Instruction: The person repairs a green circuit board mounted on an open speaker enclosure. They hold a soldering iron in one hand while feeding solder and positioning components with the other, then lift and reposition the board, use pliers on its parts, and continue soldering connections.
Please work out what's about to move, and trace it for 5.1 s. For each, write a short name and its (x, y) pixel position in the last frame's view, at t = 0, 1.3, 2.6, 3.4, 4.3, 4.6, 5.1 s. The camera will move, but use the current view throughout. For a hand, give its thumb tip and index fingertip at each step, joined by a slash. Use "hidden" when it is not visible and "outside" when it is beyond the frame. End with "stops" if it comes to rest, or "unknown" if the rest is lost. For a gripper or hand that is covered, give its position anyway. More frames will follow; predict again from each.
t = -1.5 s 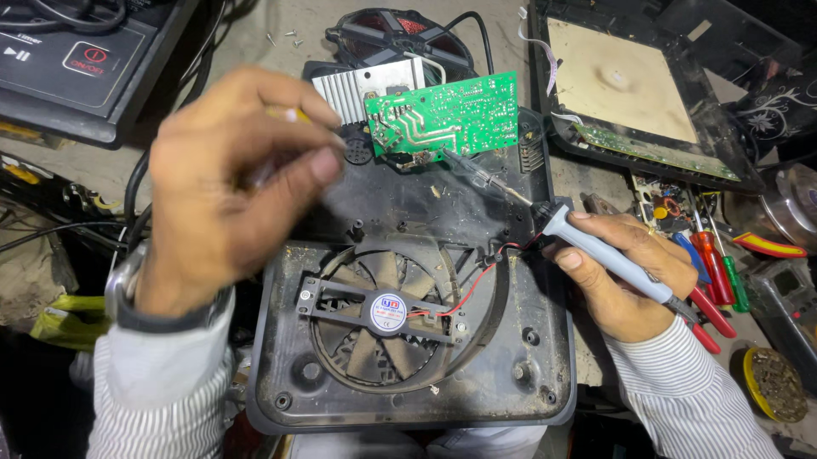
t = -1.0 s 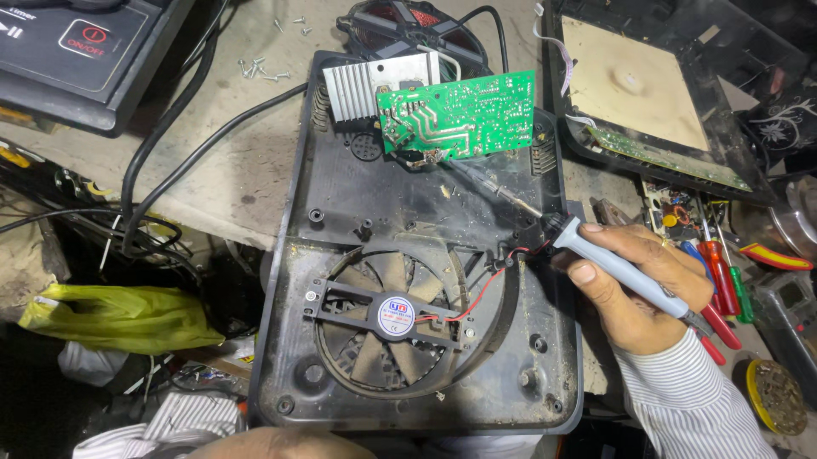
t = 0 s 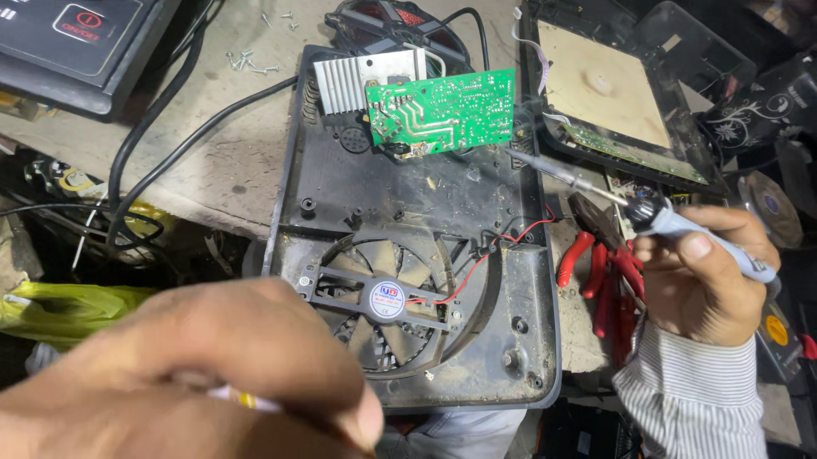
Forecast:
soldering iron with blue-grey handle: (661, 218) (571, 173) (570, 184) (569, 182) (565, 183) (568, 179) (573, 181)
small white, red and yellow solder box: (237, 397) (328, 114) (336, 117) (341, 120) hidden hidden hidden
left hand: (348, 415)/(337, 392) (365, 132)/(355, 121) (370, 131)/(358, 121) (370, 127)/(358, 121) (371, 130)/(358, 121) (368, 131)/(359, 119) (380, 137)/(367, 128)
right hand: (695, 246)/(689, 236) (593, 191)/(599, 178) (585, 199)/(599, 187) (587, 198)/(595, 188) (580, 200)/(592, 189) (587, 196)/(594, 187) (592, 195)/(599, 185)

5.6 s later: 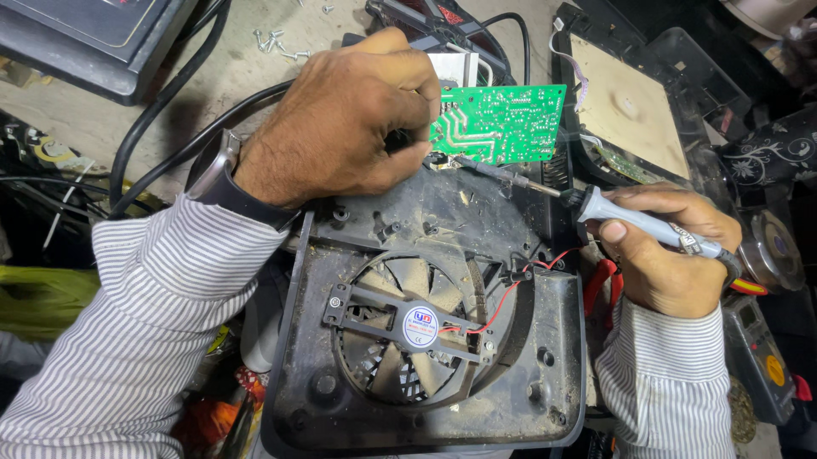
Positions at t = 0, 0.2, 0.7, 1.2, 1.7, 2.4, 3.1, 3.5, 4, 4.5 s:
soldering iron with blue-grey handle: (594, 207) (594, 206) (595, 206) (594, 206) (595, 206) (620, 201) (594, 203) (593, 205) (595, 205) (579, 208)
small white, red and yellow solder box: hidden hidden hidden hidden hidden (382, 103) hidden hidden hidden (372, 123)
left hand: (420, 146)/(403, 132) (425, 149)/(406, 137) (422, 155)/(410, 141) (437, 161)/(423, 144) (426, 124)/(413, 113) (403, 104)/(396, 97) (405, 122)/(402, 116) (403, 121)/(399, 111) (404, 131)/(401, 119) (393, 134)/(394, 117)
right hand: (610, 224)/(621, 214) (610, 226)/(620, 213) (609, 224)/(623, 213) (608, 225)/(622, 213) (609, 225)/(620, 215) (637, 220)/(644, 206) (616, 222)/(620, 209) (620, 221)/(624, 209) (620, 222)/(620, 212) (601, 220)/(604, 212)

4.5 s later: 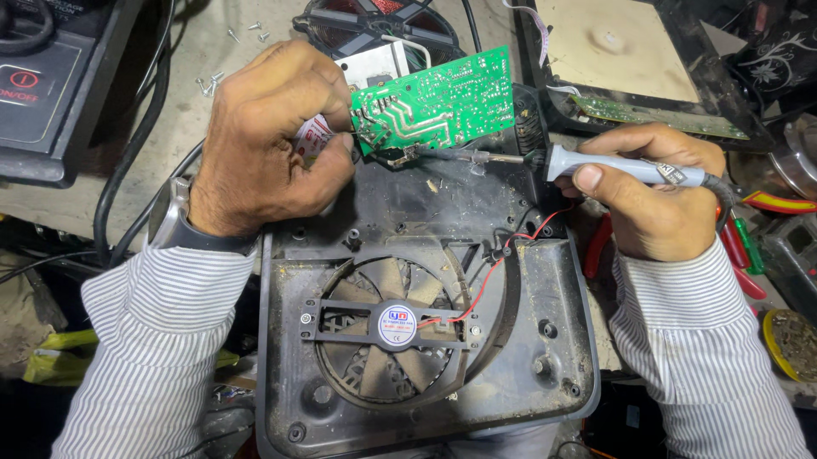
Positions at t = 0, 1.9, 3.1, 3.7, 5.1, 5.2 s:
soldering iron with blue-grey handle: (562, 163) (609, 176) (553, 191) stops
right hand: (587, 171)/(590, 162) (643, 190)/(638, 176) (580, 200)/(575, 189) stops

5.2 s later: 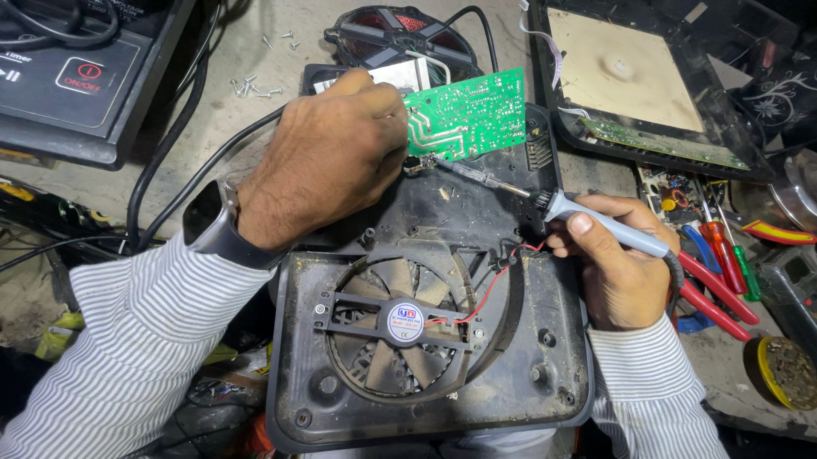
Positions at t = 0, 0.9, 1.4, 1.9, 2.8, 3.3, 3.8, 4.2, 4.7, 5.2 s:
soldering iron with blue-grey handle: (560, 208) (568, 207) (569, 207) (571, 208) (616, 206) (632, 217) (632, 224) (656, 228) (727, 331) (739, 363)
small white, red and yellow solder box: hidden (291, 113) (285, 118) (283, 124) (282, 124) (272, 120) (243, 107) (249, 95) (360, 314) (636, 411)
left hand: (401, 153)/(384, 142) (327, 95)/(320, 97) (324, 100)/(315, 103) (316, 107)/(310, 104) (313, 107)/(307, 104) (305, 103)/(299, 101) (275, 87)/(270, 87) (288, 70)/(270, 77) (432, 383)/(369, 230) outside/(624, 405)
right hand: (580, 217)/(580, 204) (592, 216)/(588, 203) (593, 216)/(591, 201) (594, 218)/(591, 202) (648, 218)/(636, 202) (675, 234)/(657, 223) (680, 255)/(662, 236) (682, 280)/(689, 241) (690, 406)/(742, 372) (620, 422)/(762, 407)

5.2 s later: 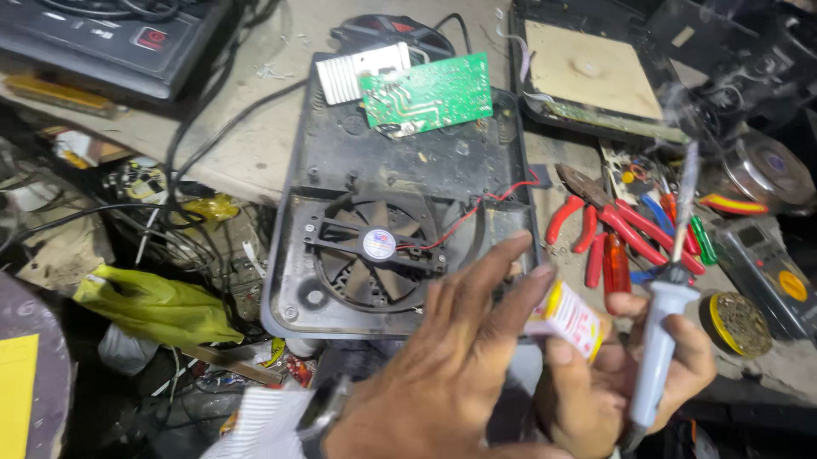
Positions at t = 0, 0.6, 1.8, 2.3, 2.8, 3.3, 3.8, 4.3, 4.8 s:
soldering iron with blue-grey handle: (671, 296) (814, 256) outside outside (712, 448) (721, 421) hidden hidden hidden
small white, red and yellow solder box: (569, 320) (673, 254) (711, 312) (706, 306) stops
green circuit board with heatsink: (426, 94) (426, 94) (426, 94) (424, 101) (423, 107) (425, 105) (444, 80) (442, 81) (450, 72)
black plastic enclosure with fan: (401, 204) (385, 214) hidden (425, 218) stops
left hand: (513, 389)/(533, 277) (276, 293)/(237, 227) unknown
right hand: (561, 336)/(682, 322) (670, 265)/(796, 271) (683, 316)/(792, 349) outside (710, 429)/(701, 429) (661, 403)/(658, 414) (531, 133)/(576, 80) (464, 134)/(479, 38) (459, 123)/(492, 42)

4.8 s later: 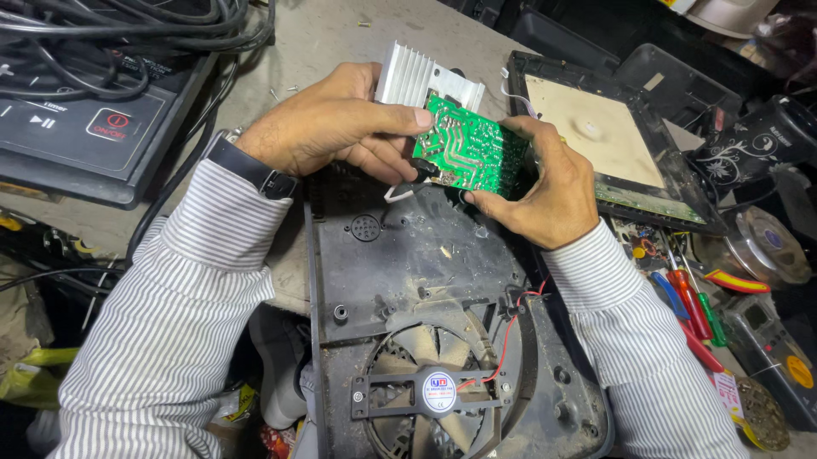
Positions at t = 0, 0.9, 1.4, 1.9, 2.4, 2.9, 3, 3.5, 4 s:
green circuit board with heatsink: (465, 148) (462, 148) (462, 152) (465, 149) (470, 154) (504, 151) (503, 164) (535, 209) (551, 204)
left hand: (422, 115)/(401, 99) (422, 140)/(433, 124) (416, 178)/(434, 144) (422, 177)/(437, 137) (434, 185)/(451, 130) (455, 181)/(469, 136) (454, 188)/(471, 136) (460, 252)/(479, 200) (471, 235)/(463, 232)
right hand: (470, 197)/(510, 120) (464, 205)/(502, 125) (467, 209)/(503, 134) (467, 209)/(501, 135) (470, 212)/(499, 129) (480, 194)/(533, 122) (483, 190)/(539, 124) (577, 191)/(571, 197) (568, 189)/(573, 193)

